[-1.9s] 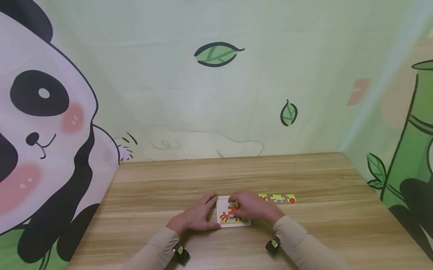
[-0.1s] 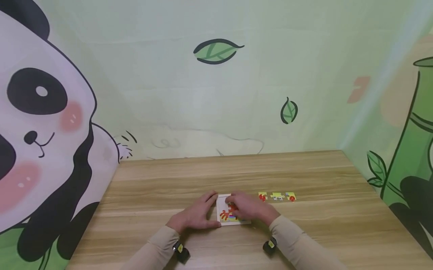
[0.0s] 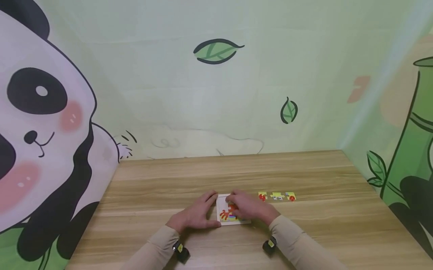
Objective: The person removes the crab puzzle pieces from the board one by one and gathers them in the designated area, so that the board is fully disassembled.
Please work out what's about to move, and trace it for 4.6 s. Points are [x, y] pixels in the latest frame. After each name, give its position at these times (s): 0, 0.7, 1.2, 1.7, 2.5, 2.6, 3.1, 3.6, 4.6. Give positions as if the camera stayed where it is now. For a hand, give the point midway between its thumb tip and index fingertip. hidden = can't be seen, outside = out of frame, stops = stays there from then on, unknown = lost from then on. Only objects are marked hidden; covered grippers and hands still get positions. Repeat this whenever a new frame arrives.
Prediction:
orange crab body puzzle piece: [233, 208] [232, 207] [234, 207] [235, 206] [237, 205] [237, 204] [242, 202] [248, 201] [266, 203]
right hand: [225, 202] [225, 202] [226, 203] [227, 202] [228, 201] [229, 201] [233, 198] [239, 197] [257, 201]

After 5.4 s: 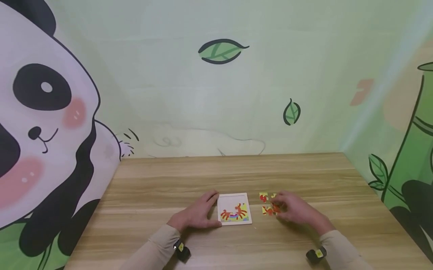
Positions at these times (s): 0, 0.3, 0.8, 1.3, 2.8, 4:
right hand: [266, 203] [268, 204] [271, 204] [273, 204] [271, 205] [251, 199]

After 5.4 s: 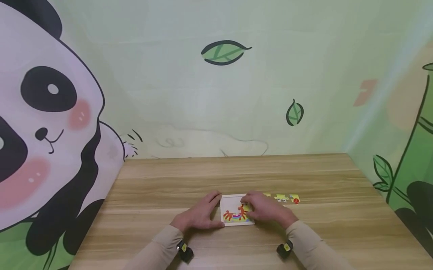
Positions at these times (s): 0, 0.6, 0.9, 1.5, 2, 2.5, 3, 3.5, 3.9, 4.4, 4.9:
yellow-orange edge puzzle piece: [245, 208] [245, 209] [245, 208] [244, 208] [244, 208] [243, 208] [243, 207] [245, 205] [247, 204] [248, 204] [251, 202]

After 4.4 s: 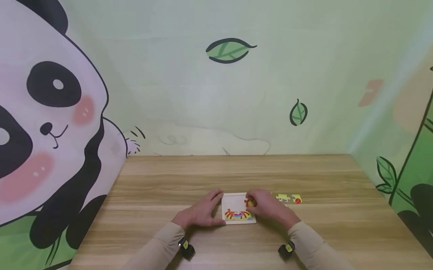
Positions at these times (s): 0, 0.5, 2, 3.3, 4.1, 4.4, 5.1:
yellow-orange edge puzzle piece: [250, 202] [253, 201] [280, 199] [299, 207] [302, 210] stops
right hand: [241, 199] [245, 197] [269, 196] [287, 203] [290, 206] stops

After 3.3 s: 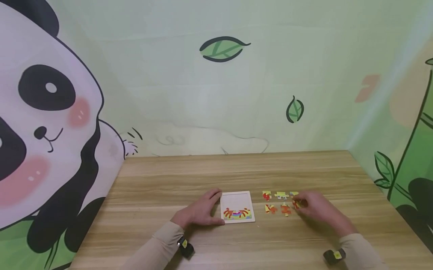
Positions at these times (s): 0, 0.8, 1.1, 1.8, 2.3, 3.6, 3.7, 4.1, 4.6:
right hand: [286, 201] [288, 204] [289, 205] [291, 205] [285, 201] [251, 200] [248, 200] [239, 201] [232, 203]

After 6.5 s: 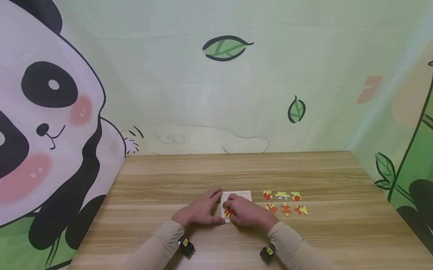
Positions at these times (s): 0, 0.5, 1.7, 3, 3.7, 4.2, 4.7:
crab legs corner puzzle piece: [229, 212] [229, 212] [232, 211] [247, 208] [262, 207] [268, 211] [273, 216]
right hand: [224, 207] [225, 208] [226, 207] [239, 201] [252, 202] [259, 206] [264, 212]

